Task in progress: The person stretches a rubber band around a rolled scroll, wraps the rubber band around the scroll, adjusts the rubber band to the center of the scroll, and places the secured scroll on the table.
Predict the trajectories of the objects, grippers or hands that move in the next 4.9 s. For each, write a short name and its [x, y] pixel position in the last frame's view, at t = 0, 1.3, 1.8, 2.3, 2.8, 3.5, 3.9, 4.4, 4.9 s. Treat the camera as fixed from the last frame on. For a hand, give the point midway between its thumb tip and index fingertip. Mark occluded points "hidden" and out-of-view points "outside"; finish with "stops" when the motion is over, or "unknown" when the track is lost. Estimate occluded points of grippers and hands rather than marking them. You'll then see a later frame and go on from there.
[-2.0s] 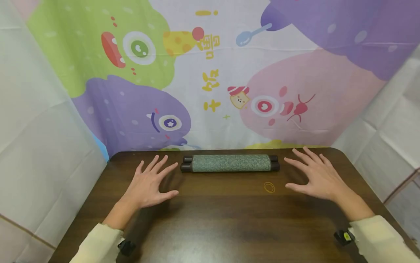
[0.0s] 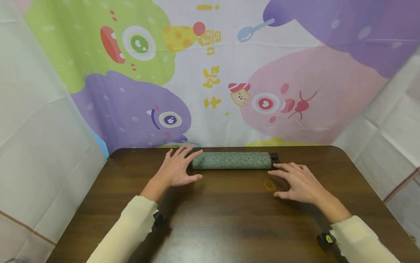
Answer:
yellow rubber band: [269, 185] [269, 185] [268, 184] [268, 186] [268, 186] [271, 177] [273, 175] [275, 174] [277, 169]
right hand: [266, 181] [264, 188] [265, 188] [266, 188] [267, 188] [271, 178] [274, 175] [276, 174] [277, 166]

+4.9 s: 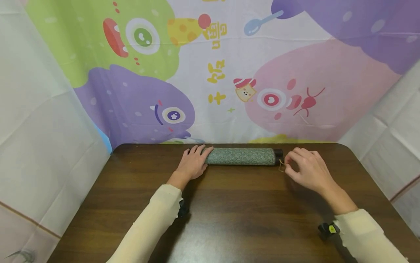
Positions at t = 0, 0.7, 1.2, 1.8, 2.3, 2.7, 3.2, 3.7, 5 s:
green rolled scroll with dark ends: [234, 156] [234, 156] [234, 156] [233, 157] [233, 157] [233, 158] [231, 159] [226, 161] [211, 163]
left hand: [208, 154] [212, 154] [213, 155] [211, 156] [209, 157] [209, 158] [207, 159] [204, 157] [191, 161]

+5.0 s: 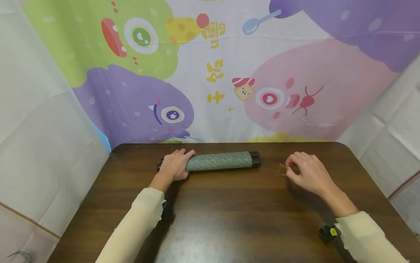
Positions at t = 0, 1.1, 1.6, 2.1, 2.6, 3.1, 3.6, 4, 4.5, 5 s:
yellow rubber band: [282, 169] [288, 169] [295, 160] [295, 162] [292, 156] [288, 162] [294, 167] [292, 170] [290, 176] [289, 175]
right hand: [283, 166] [286, 160] [289, 157] [289, 157] [286, 154] [276, 162] [276, 157] [273, 169] [280, 180] [275, 178]

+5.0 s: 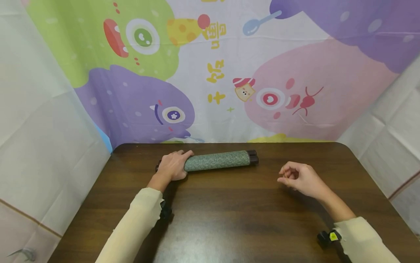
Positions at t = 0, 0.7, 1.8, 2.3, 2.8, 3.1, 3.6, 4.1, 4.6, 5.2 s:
green rolled scroll with dark ends: [207, 162] [208, 161] [214, 161] [217, 162] [218, 162] [218, 163] [220, 163] [223, 164] [225, 164] [225, 167]
yellow rubber band: [289, 175] [290, 173] [292, 169] [290, 169] [290, 168] [289, 167] [286, 166] [281, 165] [279, 166] [275, 169]
left hand: [188, 161] [188, 159] [192, 158] [194, 159] [195, 159] [195, 160] [196, 160] [198, 160] stops
right hand: [275, 177] [275, 175] [275, 168] [274, 168] [274, 167] [273, 166] [269, 165] [266, 164] [263, 165] [260, 169]

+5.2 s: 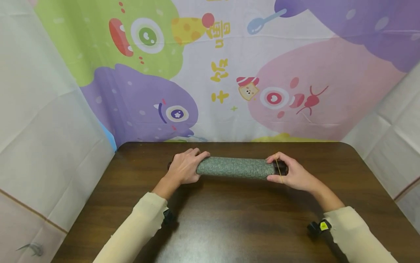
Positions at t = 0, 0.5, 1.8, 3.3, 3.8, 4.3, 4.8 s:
green rolled scroll with dark ends: [228, 167] [228, 166] [228, 168] [228, 163] [227, 160] [226, 158] [222, 154]
yellow rubber band: [279, 169] [278, 167] [275, 170] [284, 165] [284, 161] [284, 156] [275, 145]
left hand: [203, 162] [203, 162] [206, 163] [201, 160] [200, 158] [200, 156] [197, 155]
right hand: [263, 169] [263, 168] [261, 172] [266, 163] [265, 157] [264, 165] [268, 158]

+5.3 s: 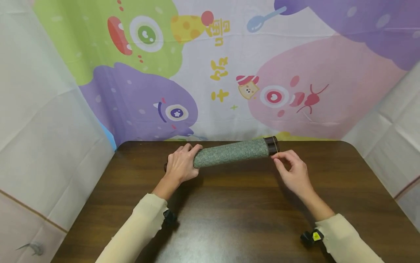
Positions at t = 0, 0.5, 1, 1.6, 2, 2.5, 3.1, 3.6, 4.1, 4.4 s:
green rolled scroll with dark ends: [222, 154] [221, 155] [221, 157] [222, 159] [223, 160] [224, 160] [224, 160] [225, 163] [223, 159] [220, 158]
yellow rubber band: [276, 146] [278, 147] [280, 149] [272, 155] [269, 157] [268, 156] [270, 154] [270, 160] [268, 155] [264, 152]
right hand: [268, 157] [274, 155] [276, 150] [266, 157] [263, 160] [264, 159] [262, 159] [259, 161] [264, 157] [266, 157]

